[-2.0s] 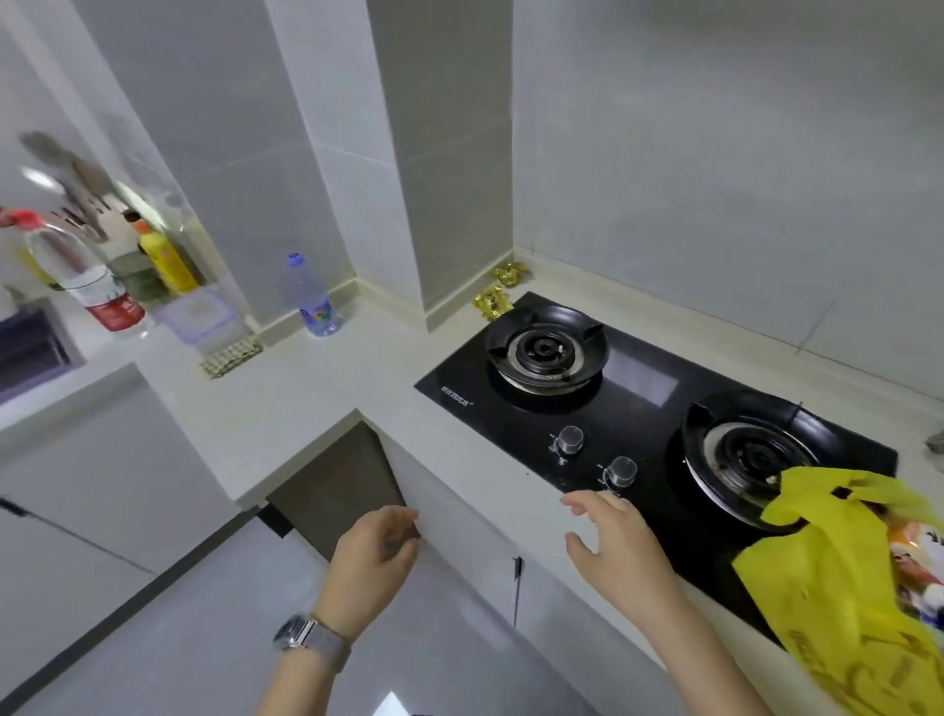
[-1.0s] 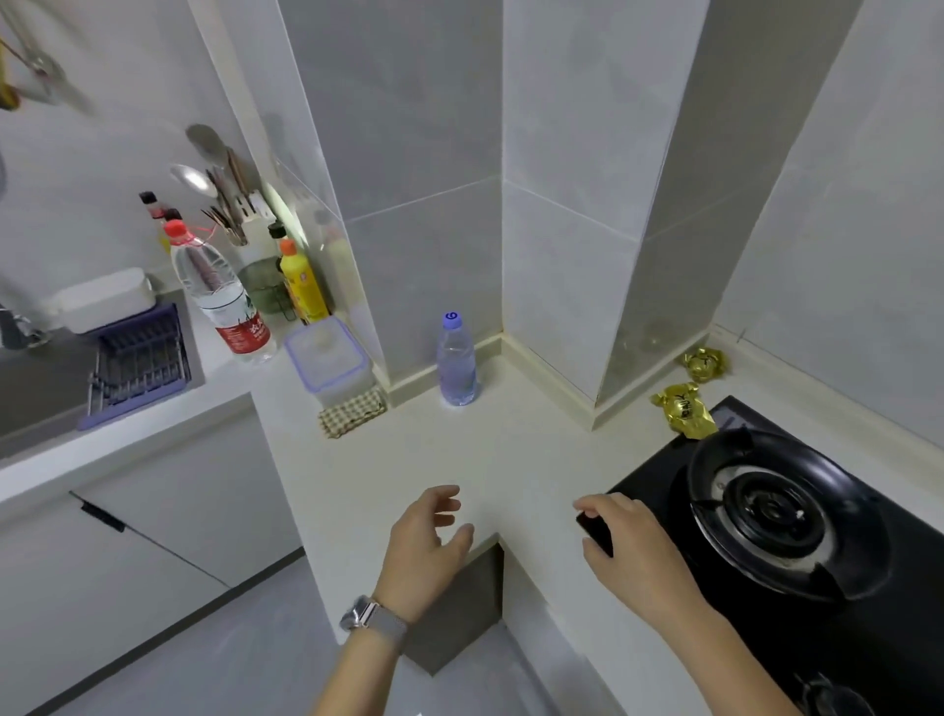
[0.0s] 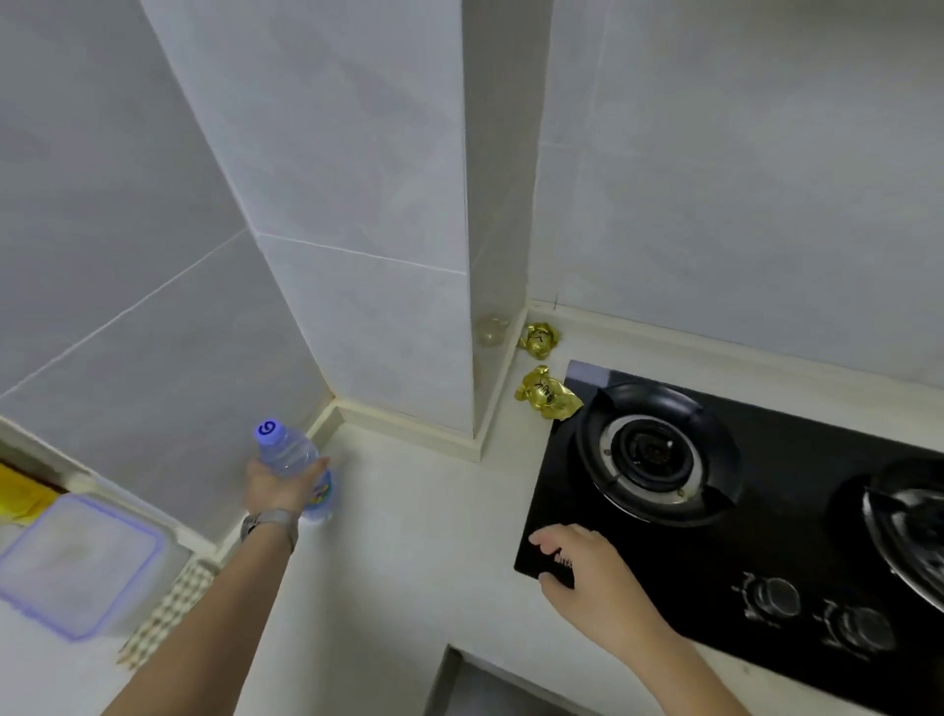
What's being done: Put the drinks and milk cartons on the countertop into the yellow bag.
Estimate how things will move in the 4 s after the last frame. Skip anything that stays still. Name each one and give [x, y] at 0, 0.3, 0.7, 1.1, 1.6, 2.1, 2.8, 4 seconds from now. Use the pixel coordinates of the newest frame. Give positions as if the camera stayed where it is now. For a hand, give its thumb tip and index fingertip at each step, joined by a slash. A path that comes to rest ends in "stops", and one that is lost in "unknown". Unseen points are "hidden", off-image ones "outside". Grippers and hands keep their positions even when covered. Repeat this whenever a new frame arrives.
small water bottle with blue cap: [299, 469] [328, 488] [447, 558] [598, 566] outside outside outside outside
left hand: [328, 460]/[301, 459] [354, 483]/[337, 479] [470, 569]/[450, 545] [625, 608]/[617, 565] outside outside outside outside
right hand: [539, 567]/[524, 533] [546, 575]/[533, 542] [512, 606]/[518, 539] [565, 641]/[614, 547] outside outside outside outside

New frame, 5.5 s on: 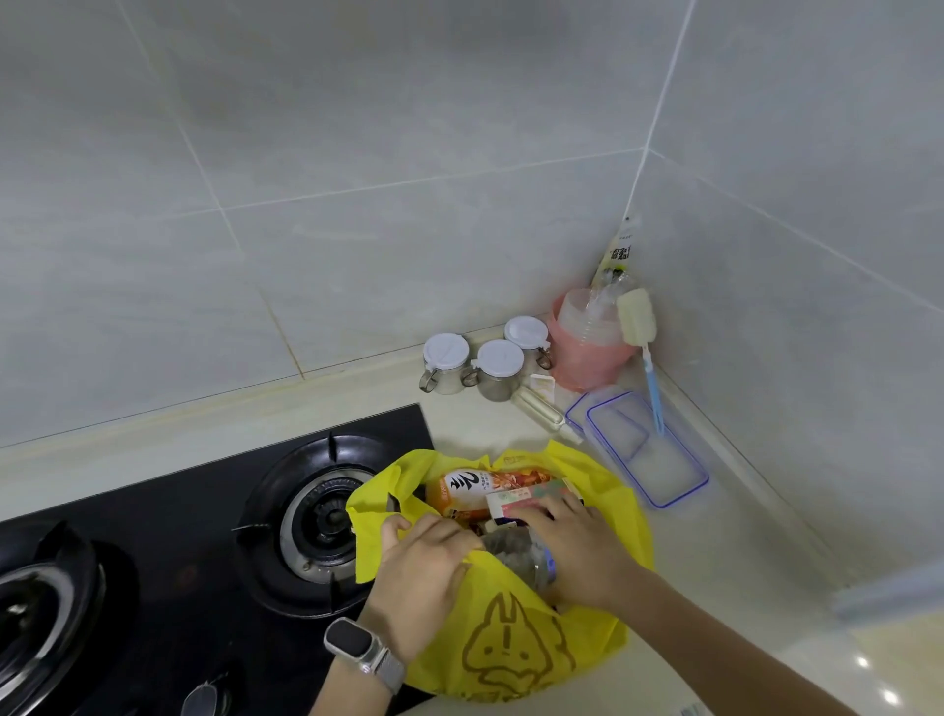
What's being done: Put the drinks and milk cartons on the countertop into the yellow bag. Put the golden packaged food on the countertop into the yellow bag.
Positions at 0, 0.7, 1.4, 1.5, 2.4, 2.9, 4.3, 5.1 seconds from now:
small water bottle with blue cap: [524, 554] [540, 554] [548, 561] [548, 561] [548, 561] [548, 561] hidden hidden
yellow bag with rabbit print: [499, 576] [498, 582] [484, 586] [485, 589] [507, 657] [515, 678] hidden hidden
left hand: [461, 579]/[480, 557] [461, 569]/[480, 552] [442, 567]/[478, 532] [456, 574]/[479, 538] [402, 636]/[419, 595] outside outside outside
right hand: [528, 587]/[508, 506] [541, 564]/[533, 519] [567, 526]/[552, 505] [570, 517]/[551, 497] [590, 600]/[563, 569] [463, 695]/[436, 657] outside outside

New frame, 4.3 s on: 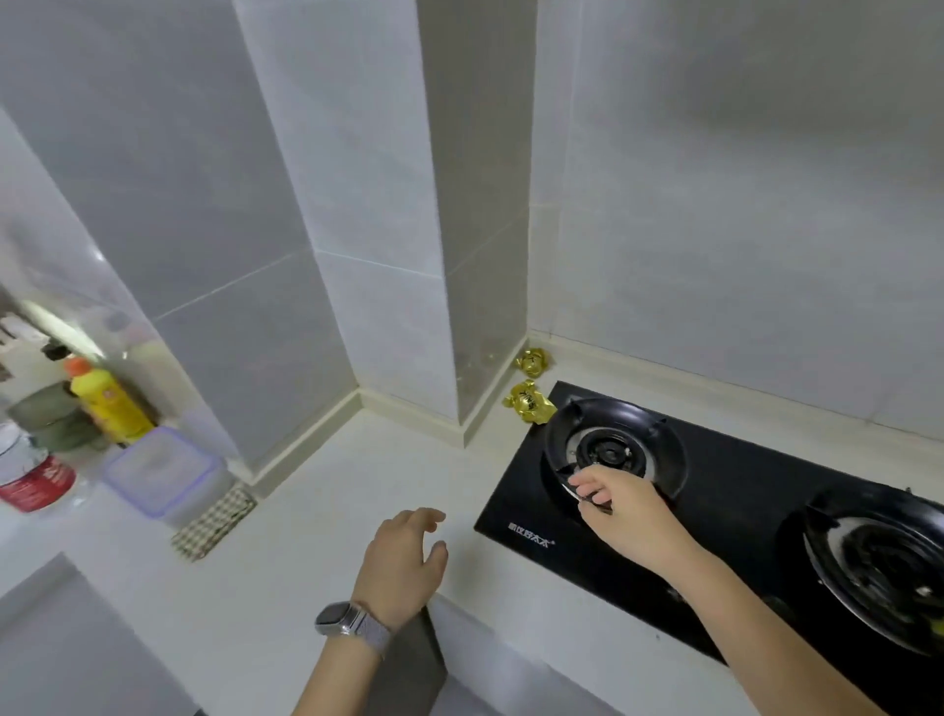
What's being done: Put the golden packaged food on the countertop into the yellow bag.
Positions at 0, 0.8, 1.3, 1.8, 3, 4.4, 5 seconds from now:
larger gold foil food packet: [529, 402] [529, 402] [529, 402] [524, 394] [498, 408] [504, 430] [608, 488]
smaller gold foil food packet: [533, 362] [533, 362] [533, 362] [533, 362] [533, 362] [575, 412] [737, 518]
left hand: [442, 538]/[445, 509] [476, 469]/[477, 449] [443, 445]/[452, 437] [448, 430]/[458, 423] [495, 389]/[502, 397] [500, 409]/[511, 415] [613, 460]/[629, 467]
right hand: [581, 506]/[566, 481] [546, 454]/[536, 425] [507, 408]/[509, 380] [516, 413]/[509, 395] [510, 371]/[506, 364] [574, 404]/[568, 403] [736, 503]/[727, 495]

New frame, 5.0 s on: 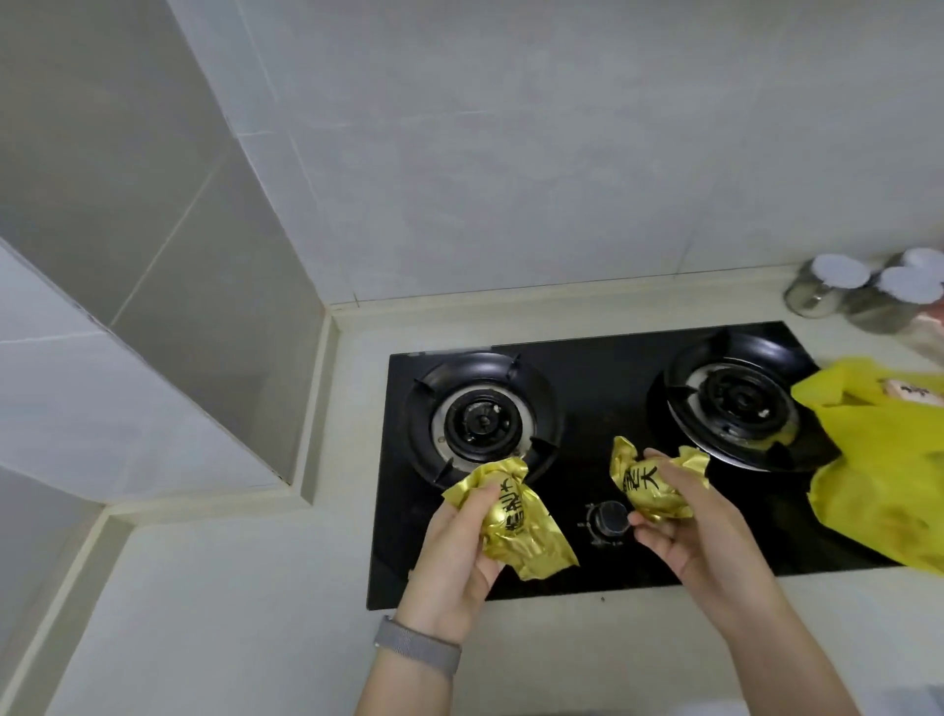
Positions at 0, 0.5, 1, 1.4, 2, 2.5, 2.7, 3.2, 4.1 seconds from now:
larger gold foil food packet: [510, 518] [829, 635] outside outside outside outside outside outside outside
smaller gold foil food packet: [656, 480] outside outside outside outside outside hidden hidden hidden
yellow bag with rabbit print: [882, 461] [882, 461] [882, 461] [882, 461] [882, 461] [882, 461] [882, 461] [882, 461] [932, 486]
left hand: [503, 482]/[522, 476] [811, 586]/[814, 578] outside outside outside outside outside outside outside
right hand: [651, 466]/[634, 453] outside outside outside outside outside outside/[936, 426] outside outside

